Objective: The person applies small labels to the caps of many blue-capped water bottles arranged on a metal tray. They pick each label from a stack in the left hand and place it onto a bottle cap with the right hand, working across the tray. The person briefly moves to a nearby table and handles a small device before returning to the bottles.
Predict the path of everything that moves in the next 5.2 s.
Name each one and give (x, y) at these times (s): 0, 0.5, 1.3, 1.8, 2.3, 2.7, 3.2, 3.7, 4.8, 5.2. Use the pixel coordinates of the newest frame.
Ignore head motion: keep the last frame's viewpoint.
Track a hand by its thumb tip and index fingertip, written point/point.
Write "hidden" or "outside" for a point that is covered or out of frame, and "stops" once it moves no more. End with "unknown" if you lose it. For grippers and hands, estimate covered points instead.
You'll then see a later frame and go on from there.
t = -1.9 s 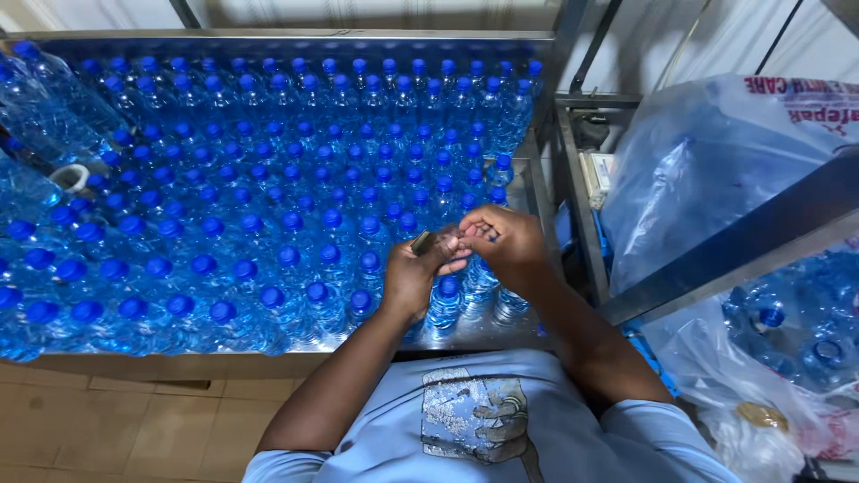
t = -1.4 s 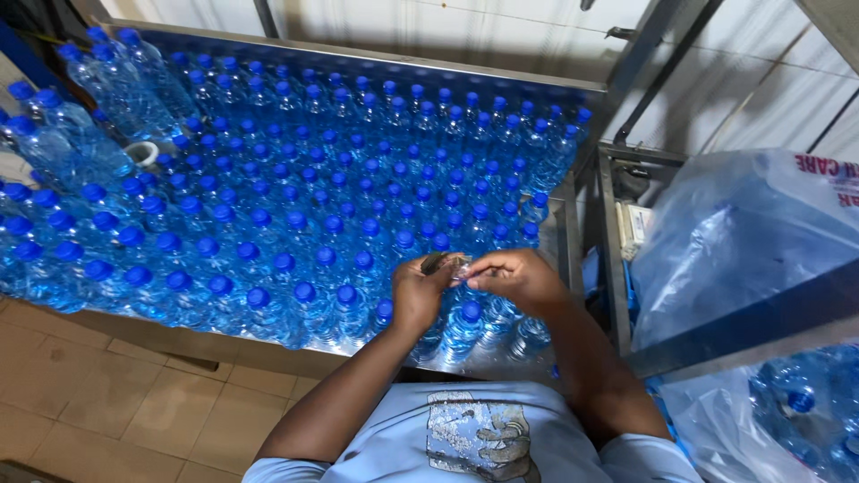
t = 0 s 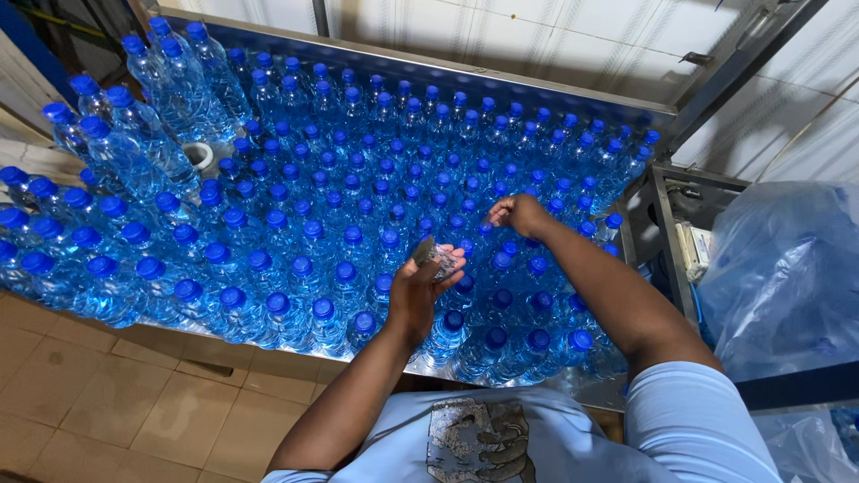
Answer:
stack of clear plastic cap labels: (434, 256) (451, 259) (454, 272) (466, 263) (472, 263) (467, 265) (451, 263) (451, 265) (459, 258) (460, 259)
clear plastic cap label: hidden hidden hidden hidden (501, 267) (523, 199) (508, 197) (499, 205) hidden hidden
left hand: (439, 264)/(450, 253) (458, 265)/(466, 252) (468, 271)/(466, 261) (489, 263)/(479, 258) (490, 268)/(484, 262) (498, 265)/(486, 258) (477, 264)/(473, 256) (469, 268)/(471, 258) (487, 259)/(481, 255) (487, 261)/(480, 254)
right hand: (482, 229)/(475, 220) (475, 237)/(475, 220) (498, 233)/(472, 220) (494, 261)/(492, 254) (514, 269)/(502, 266) (512, 204)/(505, 198) (502, 207)/(502, 195) (498, 231)/(485, 218) (490, 259)/(486, 250) (501, 267)/(498, 261)

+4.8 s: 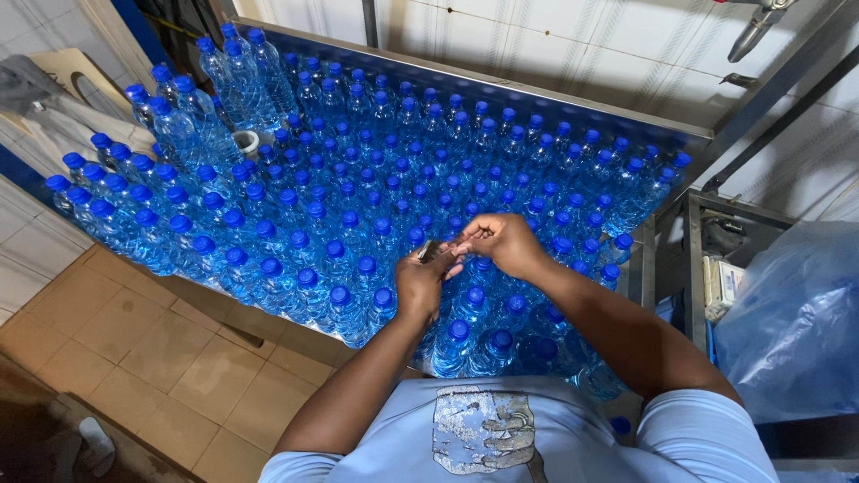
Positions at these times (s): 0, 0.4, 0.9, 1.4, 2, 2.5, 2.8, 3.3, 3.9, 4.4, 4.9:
stack of clear plastic cap labels: (434, 251) (434, 252) (436, 264) (423, 262) (419, 263) (425, 265) (422, 265) (458, 273) (520, 289) (505, 284) (489, 275)
clear plastic cap label: hidden (460, 251) (515, 194) (500, 183) (493, 191) (493, 193) hidden hidden hidden hidden hidden
clear plastic cap label: hidden hidden hidden hidden hidden hidden hidden hidden hidden (532, 293) (512, 289)
left hand: (460, 255)/(456, 250) (460, 257)/(456, 250) (453, 265)/(449, 255) (437, 268)/(442, 259) (436, 267)/(440, 257) (443, 269)/(446, 260) (439, 269)/(441, 260) (479, 279)/(483, 275) (538, 310)/(539, 304) (524, 303)/(527, 295) (503, 291)/(508, 283)
right hand: (459, 254)/(457, 245) (466, 262)/(465, 256) (510, 198)/(503, 198) (492, 194)/(495, 186) (488, 208)/(485, 197) (489, 208)/(480, 200) (505, 203)/(481, 189) (481, 304)/(492, 277) (544, 309)/(558, 299) (534, 301)/(544, 288) (524, 298)/(511, 292)

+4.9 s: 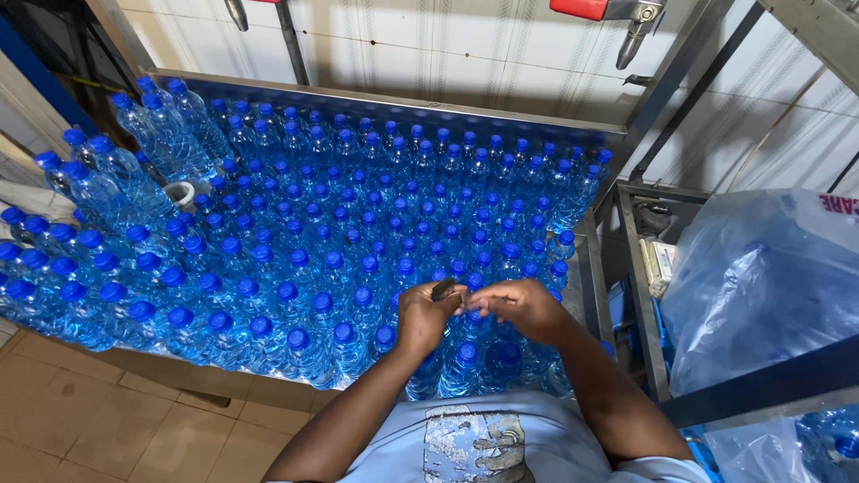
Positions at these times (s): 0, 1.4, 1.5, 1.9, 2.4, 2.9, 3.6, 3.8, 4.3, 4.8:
stack of clear plastic cap labels: (446, 290) (408, 299) (409, 302) (404, 287) (409, 282) (407, 285) (406, 281) (405, 282) stops
clear plastic cap label: (468, 301) (457, 189) (457, 190) hidden hidden hidden hidden hidden hidden hidden
clear plastic cap label: hidden hidden hidden hidden hidden (431, 288) (458, 257) (453, 256) (446, 265) hidden
left hand: (461, 303)/(465, 296) (423, 308)/(429, 291) (425, 308)/(431, 290) (414, 284)/(416, 277) (430, 284)/(422, 278) (429, 286)/(428, 288) (428, 284)/(422, 281) (427, 284)/(420, 282) (423, 286)/(418, 284) (421, 281)/(413, 278)
right hand: (481, 307)/(468, 304) (456, 201)/(450, 195) (457, 203)/(449, 195) (423, 275)/(414, 254) (433, 282)/(427, 274) (448, 285)/(436, 288) (453, 267)/(449, 265) (446, 274)/(441, 266) (448, 291)/(435, 280) (433, 267)/(427, 245)

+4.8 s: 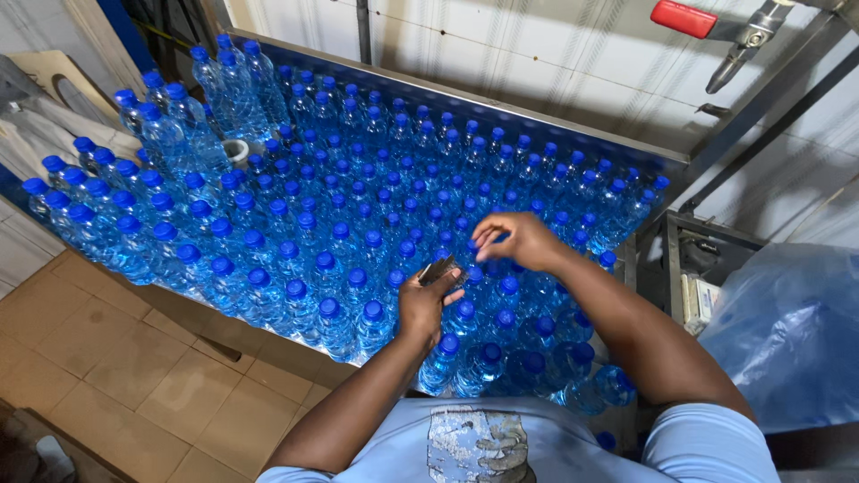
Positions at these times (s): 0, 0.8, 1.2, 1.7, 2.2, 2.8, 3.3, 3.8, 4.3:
stack of clear plastic cap labels: (439, 272) (450, 271) (448, 269) (449, 271) (447, 269) (443, 269) (450, 266) (449, 271) (496, 285)
clear plastic cap label: hidden (472, 279) (525, 254) (516, 248) (523, 233) (525, 233) (522, 232) (519, 230) hidden
left hand: (462, 275)/(453, 271) (471, 278)/(462, 271) (467, 276)/(459, 269) (467, 277)/(458, 271) (466, 275)/(458, 270) (462, 271)/(454, 267) (470, 269)/(462, 265) (469, 272)/(461, 268) (512, 298)/(507, 284)
right hand: (476, 264)/(472, 241) (480, 290)/(471, 282) (522, 259)/(516, 265) (505, 261)/(509, 253) (517, 242)/(514, 243) (517, 241)/(519, 239) (499, 266)/(522, 233) (520, 231)/(518, 232) (522, 301)/(537, 256)

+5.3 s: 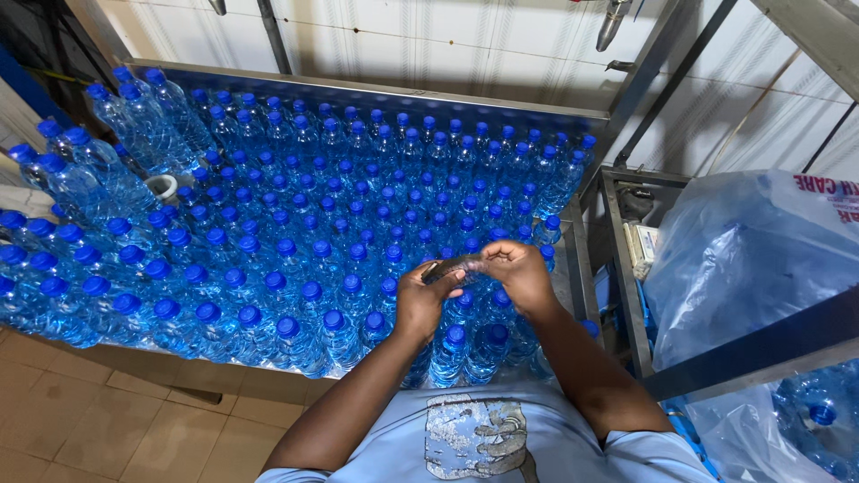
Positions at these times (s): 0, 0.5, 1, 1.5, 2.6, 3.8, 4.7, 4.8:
stack of clear plastic cap labels: (448, 270) (427, 261) (416, 259) (418, 260) (420, 264) (433, 264) (415, 264) (410, 263)
clear plastic cap label: (475, 263) (482, 222) (465, 235) (460, 239) hidden hidden hidden hidden
clear plastic cap label: hidden hidden hidden hidden hidden hidden (445, 260) (456, 223)
left hand: (466, 278)/(460, 271) (443, 264)/(435, 257) (433, 260)/(423, 255) (434, 260)/(427, 257) (439, 266)/(429, 260) (456, 265)/(445, 260) (438, 266)/(429, 265) (429, 263)/(421, 260)
right hand: (474, 267)/(480, 261) (475, 226)/(471, 224) (459, 249)/(457, 244) (462, 259)/(456, 248) (488, 275)/(486, 261) (464, 280)/(459, 249) (461, 255)/(445, 252) (461, 235)/(453, 224)

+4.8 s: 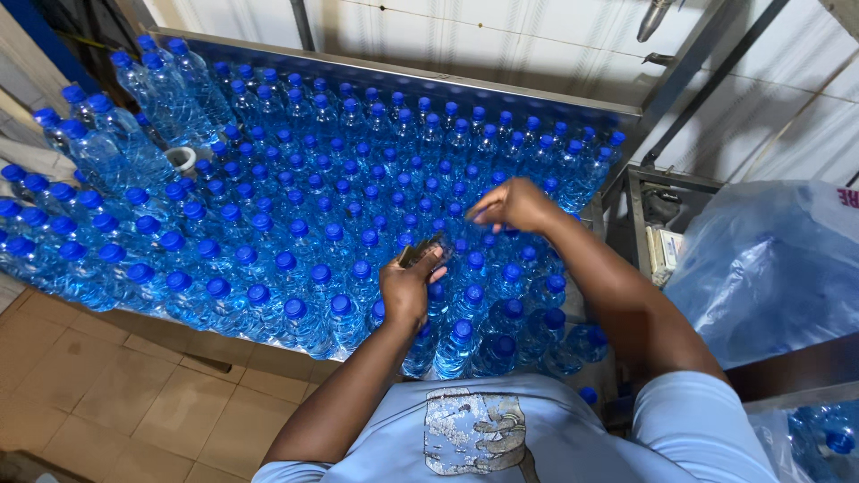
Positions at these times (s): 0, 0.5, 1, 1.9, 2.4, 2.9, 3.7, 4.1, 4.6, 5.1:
stack of clear plastic cap labels: (423, 254) (408, 257) (413, 258) (412, 259) (412, 266) (401, 274) (401, 280) (400, 281) (405, 280) (409, 255)
clear plastic cap label: hidden hidden hidden (435, 257) (439, 257) (499, 191) (501, 187) (491, 187) hidden hidden
left hand: (443, 255)/(434, 252) (428, 256)/(416, 251) (433, 258)/(423, 252) (433, 259)/(423, 257) (431, 267)/(425, 267) (424, 270)/(417, 269) (425, 276)/(415, 276) (422, 278)/(412, 277) (428, 274)/(417, 273) (434, 254)/(423, 249)
right hand: (477, 229)/(469, 217) (472, 218)/(471, 206) (469, 234)/(465, 220) (440, 260)/(436, 250) (446, 256)/(434, 252) (489, 193)/(485, 189) (497, 191)/(490, 186) (474, 184)/(479, 181) (481, 214)/(466, 185) (432, 253)/(428, 247)

